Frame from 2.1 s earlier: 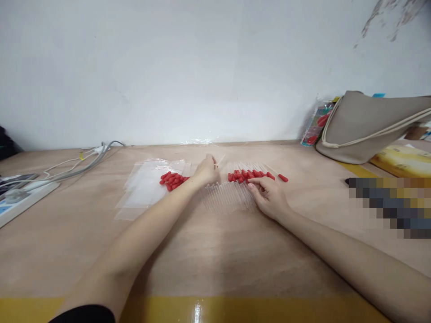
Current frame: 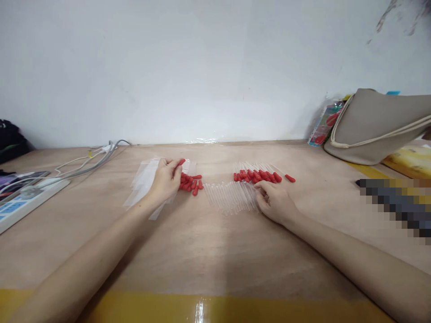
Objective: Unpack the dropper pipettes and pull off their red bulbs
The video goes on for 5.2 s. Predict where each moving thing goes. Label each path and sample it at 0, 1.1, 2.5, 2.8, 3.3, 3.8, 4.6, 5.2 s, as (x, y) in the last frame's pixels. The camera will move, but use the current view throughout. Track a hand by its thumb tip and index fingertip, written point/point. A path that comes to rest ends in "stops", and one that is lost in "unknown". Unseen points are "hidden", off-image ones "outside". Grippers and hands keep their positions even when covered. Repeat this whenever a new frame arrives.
red rubber bulb: (181, 162) (182, 175) hidden hidden hidden hidden hidden hidden
red rubber bulb: hidden hidden (219, 195) (225, 200) (227, 207) hidden hidden hidden
clear pipette tube: hidden hidden (235, 192) (240, 200) (233, 208) (232, 212) (240, 183) hidden
left hand: (181, 167)/(185, 161) (191, 170)/(190, 170) (215, 199)/(214, 199) (219, 203)/(219, 202) (229, 209)/(230, 208) (225, 214)/(226, 214) unknown
right hand: (259, 192)/(254, 190) (253, 192)/(252, 187) (252, 196)/(250, 180) (243, 203)/(239, 196) (240, 210)/(233, 208) (241, 216)/(234, 212) (246, 188)/(239, 184) (232, 204)/(233, 196)

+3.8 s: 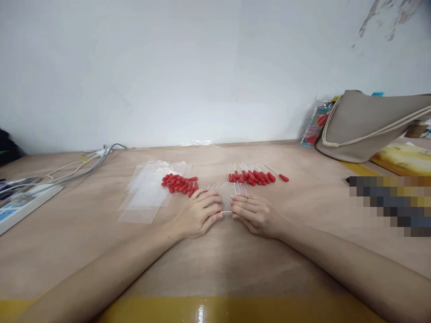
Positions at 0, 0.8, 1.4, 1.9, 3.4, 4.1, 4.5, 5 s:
clear pipette tube: (228, 213) (235, 184) hidden hidden hidden hidden hidden hidden
red rubber bulb: hidden hidden hidden hidden (218, 203) (220, 208) (198, 186) (176, 165)
clear pipette tube: hidden hidden hidden hidden (229, 203) (227, 208) (234, 199) (242, 187)
right hand: (236, 216)/(229, 213) (241, 189)/(234, 186) (227, 205)/(229, 197) (242, 194)/(243, 197) (235, 207)/(227, 201) (236, 211)/(226, 208) (246, 203)/(235, 199) (249, 191)/(243, 188)

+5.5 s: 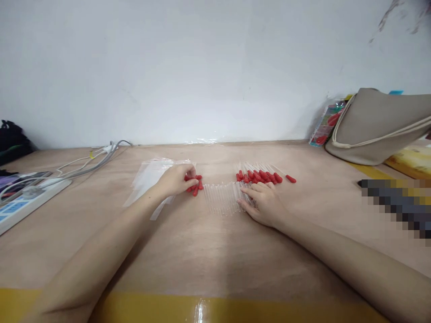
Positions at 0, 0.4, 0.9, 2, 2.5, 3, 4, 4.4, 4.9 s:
red rubber bulb: hidden hidden (240, 177) (218, 191) (220, 202) (223, 205) (209, 194) (166, 160) hidden
clear pipette tube: hidden hidden hidden (234, 187) (234, 203) (230, 206) (236, 197) (237, 186) hidden
left hand: (197, 180)/(193, 179) (202, 180)/(197, 182) (243, 173)/(235, 176) (215, 193)/(213, 194) (218, 205)/(221, 201) (226, 207)/(229, 204) (208, 194)/(210, 193) (174, 161)/(174, 157) (178, 160)/(177, 161)
right hand: (240, 199)/(241, 192) (240, 199)/(240, 191) (254, 190)/(252, 194) (248, 196)/(249, 177) (238, 205)/(233, 203) (234, 209)/(227, 203) (245, 200)/(240, 197) (243, 191)/(238, 189) (230, 203)/(230, 196)

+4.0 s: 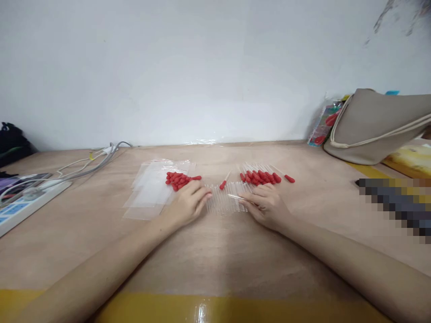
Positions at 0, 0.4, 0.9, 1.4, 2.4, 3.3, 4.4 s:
red rubber bulb: (209, 195) (165, 161) hidden hidden hidden hidden hidden
clear pipette tube: (235, 197) (236, 186) hidden hidden hidden hidden hidden
red rubber bulb: (223, 185) (223, 185) (223, 185) (223, 183) (218, 196) (225, 207) (188, 167)
clear pipette tube: (228, 176) (228, 176) (228, 176) (227, 176) (235, 197) (231, 208) (238, 187)
left hand: (207, 194)/(210, 194) (173, 162)/(174, 158) (178, 161)/(176, 162) (228, 182)/(218, 183) (214, 198)/(213, 198) (227, 207)/(230, 205) (188, 171)/(192, 171)
right hand: (244, 200)/(239, 197) (242, 191)/(237, 190) (229, 203)/(229, 197) (223, 219)/(225, 198) (240, 201)/(236, 188) (236, 209)/(228, 205) (247, 193)/(240, 185)

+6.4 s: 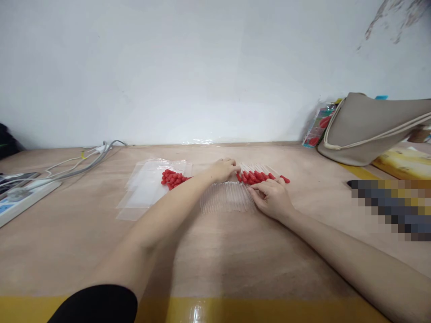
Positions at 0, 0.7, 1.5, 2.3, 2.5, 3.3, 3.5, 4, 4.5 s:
red rubber bulb: (239, 177) (231, 166) (225, 210) (243, 203) (251, 189) (264, 189) hidden hidden hidden
clear pipette tube: hidden (223, 162) (221, 210) (210, 201) (205, 193) (203, 196) hidden hidden hidden
red rubber bulb: hidden hidden hidden hidden hidden hidden hidden (242, 176) (226, 177)
left hand: (233, 174)/(236, 174) (219, 165)/(225, 165) (219, 210)/(222, 210) (203, 208)/(209, 204) (192, 202)/(205, 191) (217, 209)/(215, 196) (230, 198)/(226, 189) (250, 179)/(242, 182) (229, 181)/(223, 185)
right hand: (252, 189)/(253, 194) (251, 191)/(249, 194) (227, 210)/(229, 211) (243, 205)/(239, 201) (256, 195)/(248, 188) (260, 192)/(262, 191) (263, 191)/(262, 191) stops

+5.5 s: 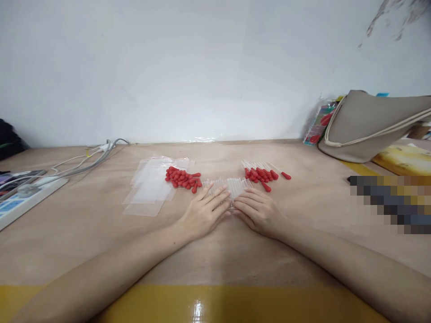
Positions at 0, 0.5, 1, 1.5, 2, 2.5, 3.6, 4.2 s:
red rubber bulb: hidden hidden hidden (259, 192) (271, 185) (261, 190) (261, 189) hidden
clear pipette tube: (230, 206) (230, 212) (230, 217) (210, 193) (204, 189) hidden hidden hidden
dropper pipette with red bulb: hidden hidden hidden hidden hidden hidden (255, 163) (227, 200)
left hand: (227, 211)/(232, 202) (226, 214)/(228, 211) (224, 220)/(227, 217) (198, 200)/(204, 194) (203, 190)/(205, 192) (210, 210)/(211, 197) (205, 202)/(209, 192) (220, 200)/(222, 196)
right hand: (239, 210)/(234, 207) (239, 214)/(233, 210) (243, 219)/(234, 214) (262, 195)/(257, 187) (267, 186)/(266, 185) (262, 185)/(262, 185) (262, 166)/(260, 171) (238, 205)/(233, 198)

